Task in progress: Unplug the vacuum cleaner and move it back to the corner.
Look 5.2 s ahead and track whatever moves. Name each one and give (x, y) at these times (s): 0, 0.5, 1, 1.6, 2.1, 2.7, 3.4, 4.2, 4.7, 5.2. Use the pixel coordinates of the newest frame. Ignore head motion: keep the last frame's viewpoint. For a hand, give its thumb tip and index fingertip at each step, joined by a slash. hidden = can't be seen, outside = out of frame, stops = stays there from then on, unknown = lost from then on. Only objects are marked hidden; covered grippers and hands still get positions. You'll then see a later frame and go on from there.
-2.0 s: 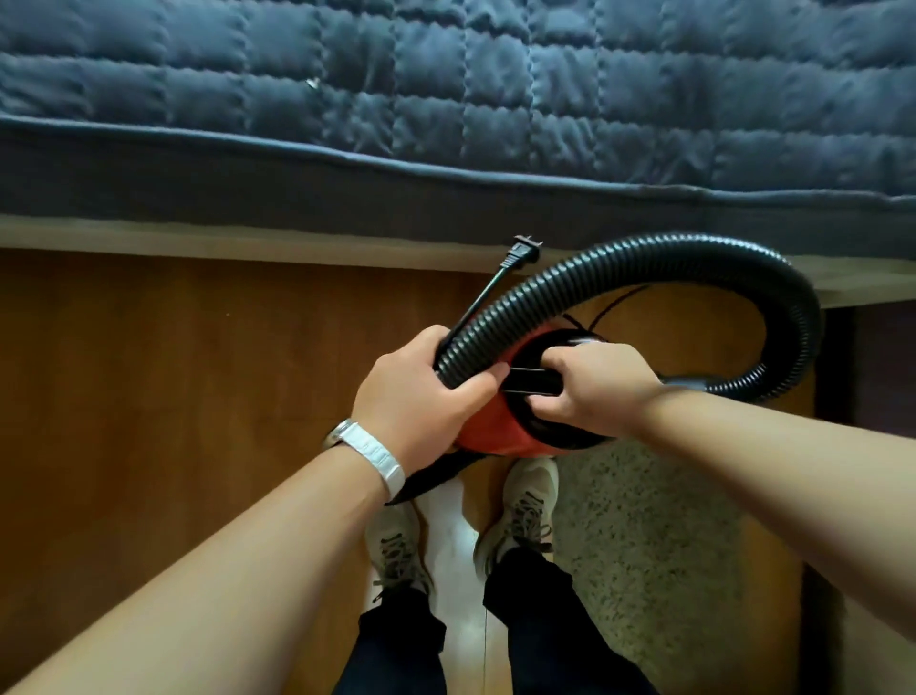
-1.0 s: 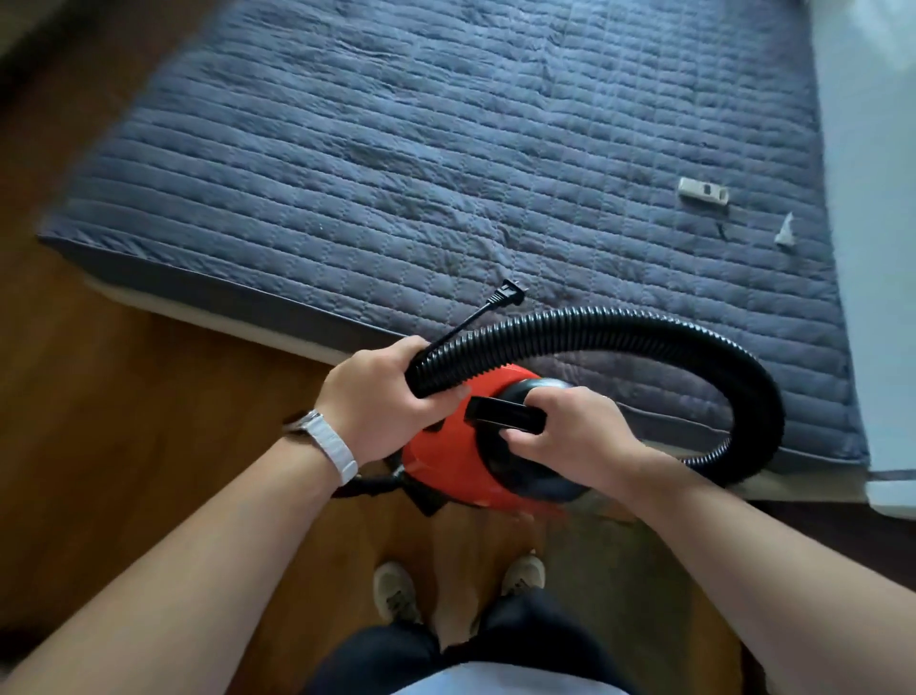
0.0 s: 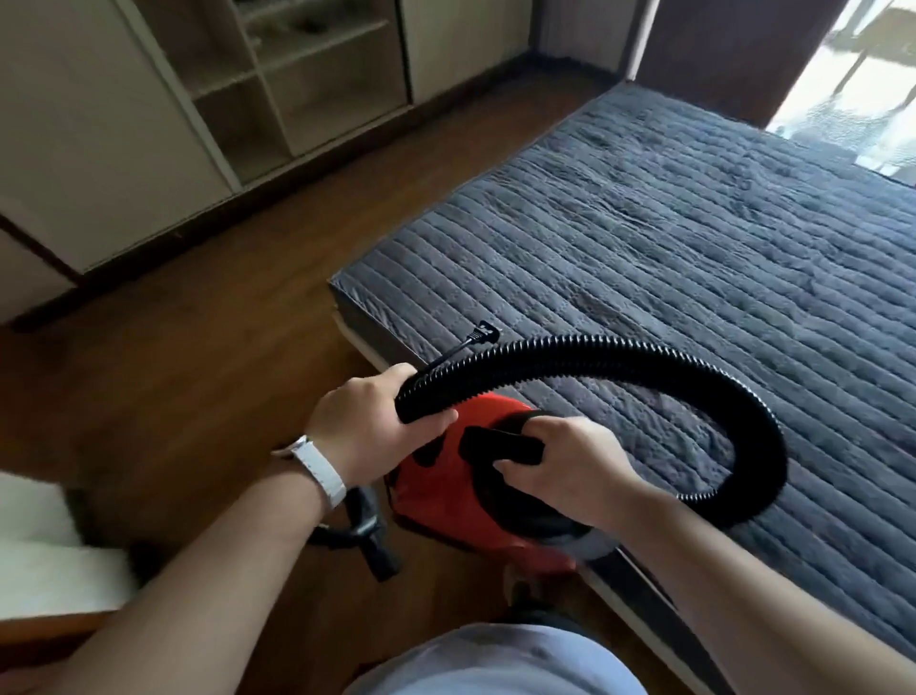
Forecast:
red vacuum cleaner with black hose and cord: (484, 480) (386, 346) (222, 267) (148, 173) (138, 89) (125, 27) outside outside outside outside
left hand: (456, 410)/(423, 395) (330, 299)/(298, 307) (163, 227)/(146, 248) (106, 137)/(87, 147) (102, 63)/(89, 73) outside/(97, 12) outside outside outside outside
right hand: (496, 459)/(528, 455) (385, 323)/(400, 314) (227, 253)/(243, 248) (152, 160)/(165, 163) (136, 78)/(153, 85) (134, 20)/(149, 24) outside outside outside outside

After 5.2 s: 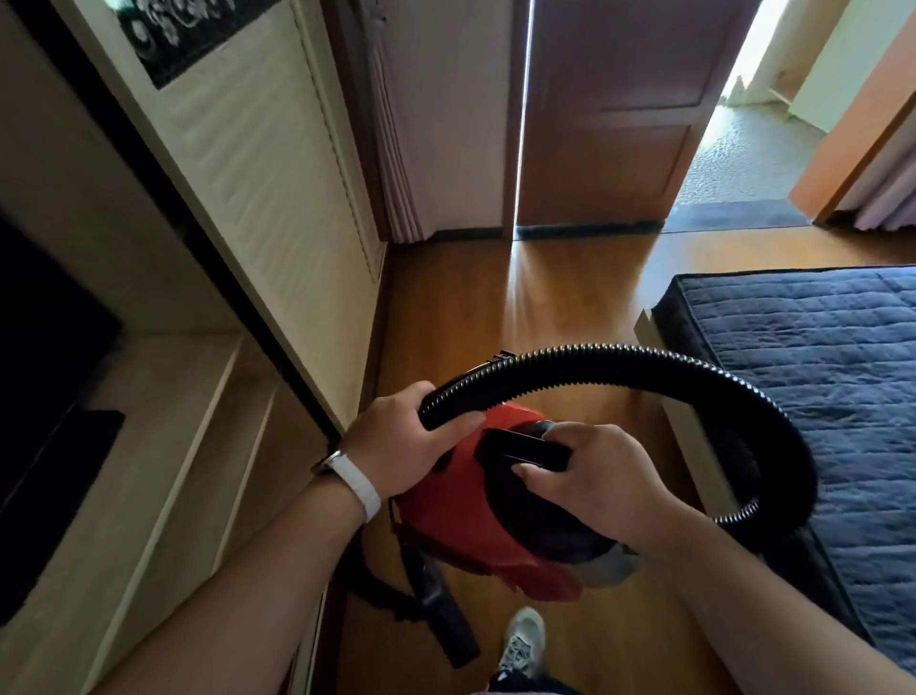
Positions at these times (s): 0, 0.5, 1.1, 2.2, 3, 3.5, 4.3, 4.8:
red vacuum cleaner with black hose and cord: (498, 499) (543, 322) (528, 192) (624, 93) (661, 54) (746, 42) (877, 33) outside
left hand: (480, 415)/(444, 424) (527, 262)/(503, 277) (524, 153)/(513, 167) (624, 62)/(606, 74) (678, 30)/(664, 44) (764, 22)/(749, 31) (899, 12)/(878, 26) outside
right hand: (515, 464)/(541, 466) (557, 301)/(578, 308) (545, 175)/(560, 182) (636, 85)/(646, 94) (674, 49)/(679, 49) (756, 40)/(763, 35) (894, 27)/(901, 32) outside

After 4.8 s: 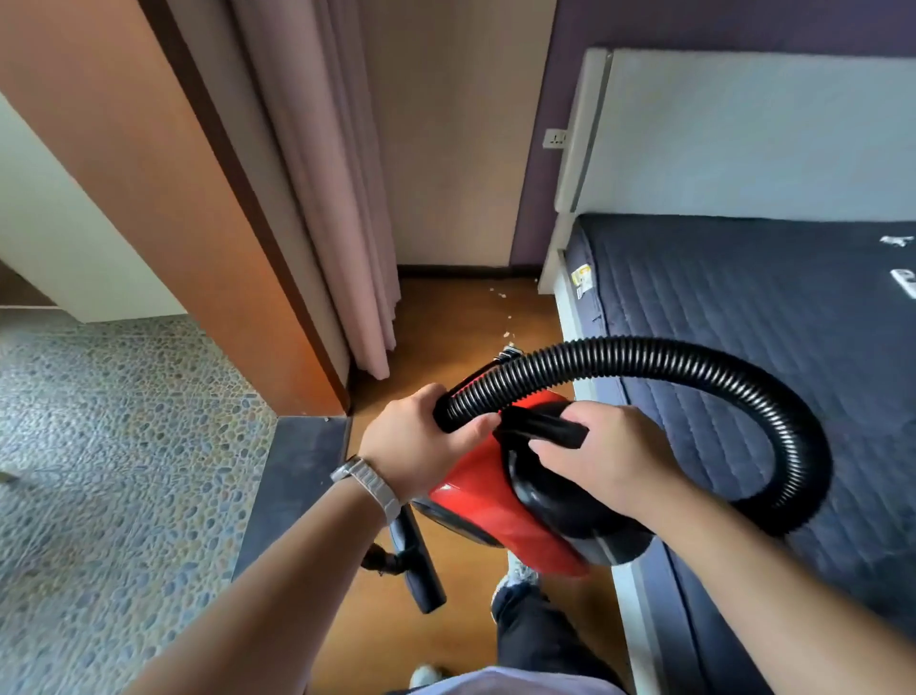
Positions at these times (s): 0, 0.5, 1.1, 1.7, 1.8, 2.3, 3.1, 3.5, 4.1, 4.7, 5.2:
red vacuum cleaner with black hose and cord: (518, 480) (571, 301) (552, 216) (518, 207) (516, 217) (510, 253) (498, 286) (498, 286) (496, 286) (494, 294) (487, 291)
left hand: (495, 412)/(450, 423) (548, 249)/(514, 267) (532, 189)/(511, 205) (510, 190)/(498, 205) (508, 202)/(496, 213) (503, 236)/(496, 246) (492, 272)/(486, 281) (490, 276)/(481, 281) (458, 277)/(458, 284) (457, 302)/(447, 308) (464, 281)/(458, 293)
right hand: (536, 439)/(564, 445) (571, 278)/(583, 285) (548, 207)/(563, 208) (521, 211)/(535, 210) (518, 220)/(530, 222) (510, 258)/(519, 258) (506, 288)/(512, 288) (505, 290)/(512, 287) (502, 295)/(501, 289) (492, 296)/(497, 292) (484, 285)/(488, 281)

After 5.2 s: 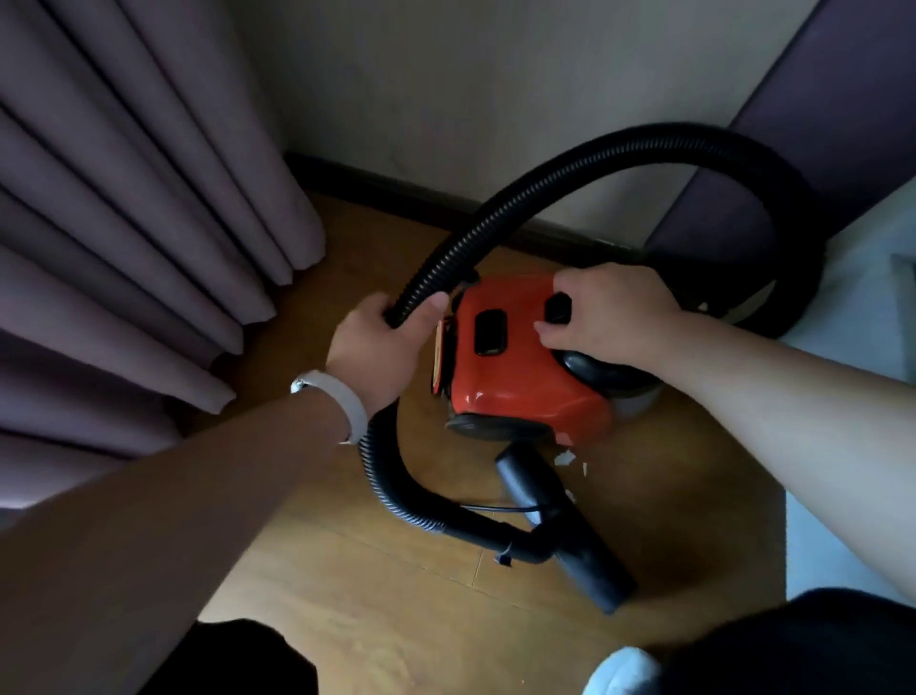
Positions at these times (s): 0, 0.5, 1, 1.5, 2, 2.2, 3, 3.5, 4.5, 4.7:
red vacuum cleaner with black hose and cord: (532, 358) (544, 373) (534, 377) (530, 391) (504, 411) (510, 407) (533, 408) (553, 394) (549, 403) (538, 413)
left hand: (441, 294)/(407, 335) (477, 334)/(452, 357) (410, 349)/(400, 350) (284, 369)/(297, 379) (66, 187)/(98, 183) (143, 255)/(164, 259) (407, 425)/(403, 408) (435, 496)/(438, 481) (434, 320)/(438, 355) (337, 252)/(355, 292)
right hand: (529, 322)/(554, 307) (537, 348)/(566, 337) (523, 351)/(553, 336) (521, 357)/(563, 344) (505, 358)/(555, 340) (509, 358)/(560, 342) (534, 361)/(587, 346) (547, 364)/(595, 347) (549, 347)/(599, 335) (545, 358)/(600, 342)

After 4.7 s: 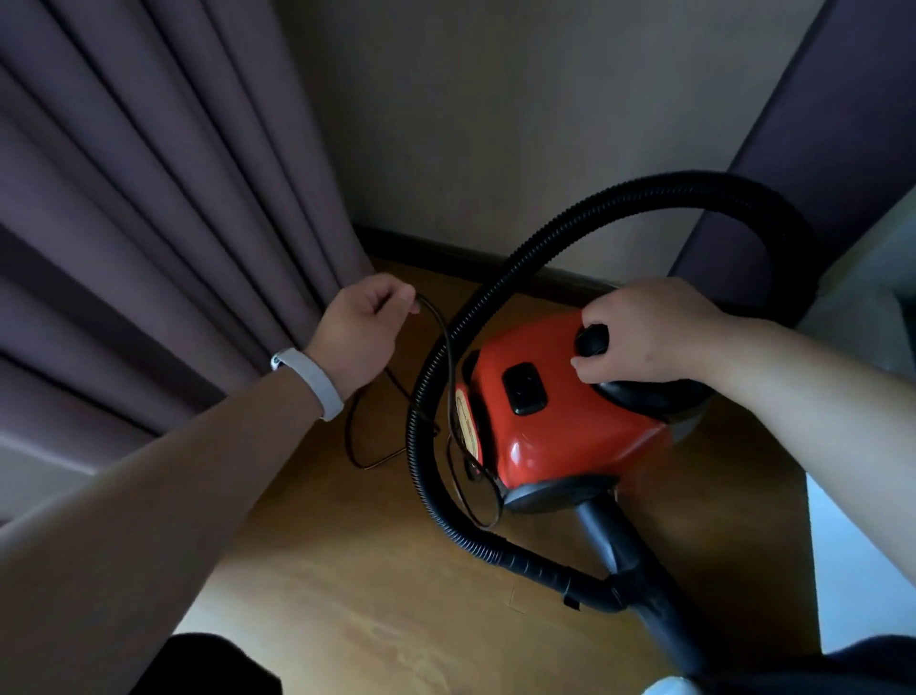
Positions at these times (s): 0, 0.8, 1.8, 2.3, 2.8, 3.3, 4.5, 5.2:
red vacuum cleaner with black hose and cord: (561, 407) (555, 433) (598, 434) (596, 425) (627, 404) (619, 408) (573, 423) (621, 405)
left hand: (407, 285)/(419, 313) (444, 435)/(443, 446) (492, 541)/(514, 532) (483, 563)/(504, 523) (594, 549)/(583, 522) (616, 570)/(585, 552) (461, 424)/(444, 429) (543, 502)/(532, 487)
right hand: (565, 364)/(610, 352) (559, 385)/(607, 366) (600, 390)/(643, 375) (599, 383)/(642, 371) (627, 376)/(663, 361) (623, 377)/(659, 362) (574, 388)/(609, 372) (615, 381)/(653, 367)

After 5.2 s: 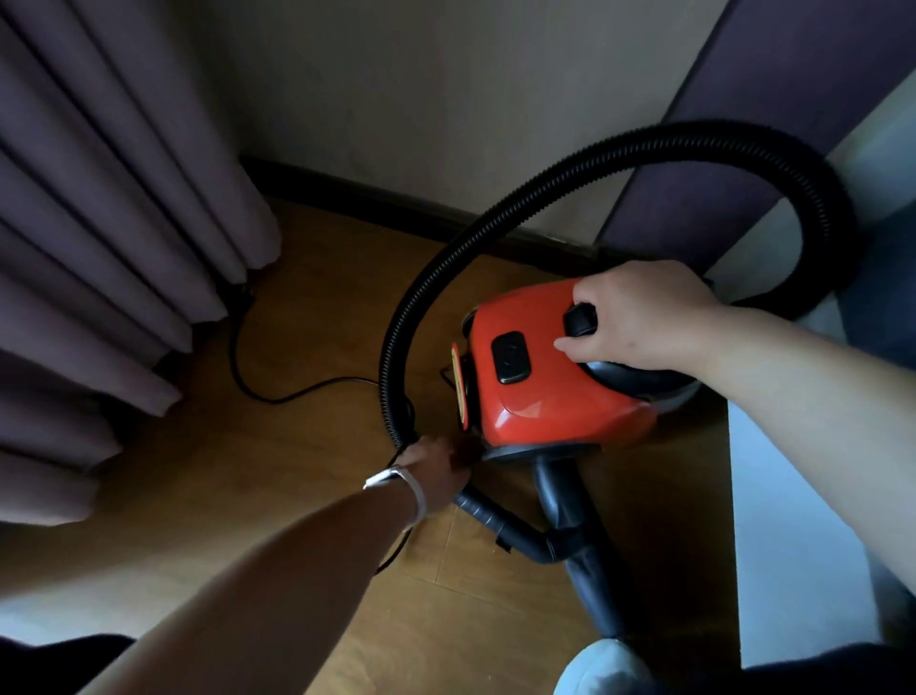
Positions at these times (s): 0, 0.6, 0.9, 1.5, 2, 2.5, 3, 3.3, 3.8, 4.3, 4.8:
red vacuum cleaner with black hose and cord: (552, 367) (544, 365) (542, 367) (511, 378) (493, 370) (516, 359) (524, 352) (521, 334) (524, 325) (512, 376) (475, 400)
left hand: (470, 474)/(458, 457) (469, 490)/(458, 493) (433, 403)/(437, 433) (390, 303)/(385, 326) (352, 316)/(356, 334) (374, 374)/(395, 369) (389, 403)/(403, 408) (387, 374)/(385, 413) (408, 369)/(394, 411) (394, 419)/(371, 416) (370, 376)/(352, 359)
right hand: (547, 341)/(588, 323) (537, 332)/(577, 318) (539, 324)/(580, 313) (524, 319)/(566, 310) (516, 307)/(563, 297) (537, 286)/(574, 276) (548, 275)/(589, 280) (546, 268)/(591, 274) (536, 274)/(580, 273) (516, 316)/(560, 312) (480, 349)/(536, 327)

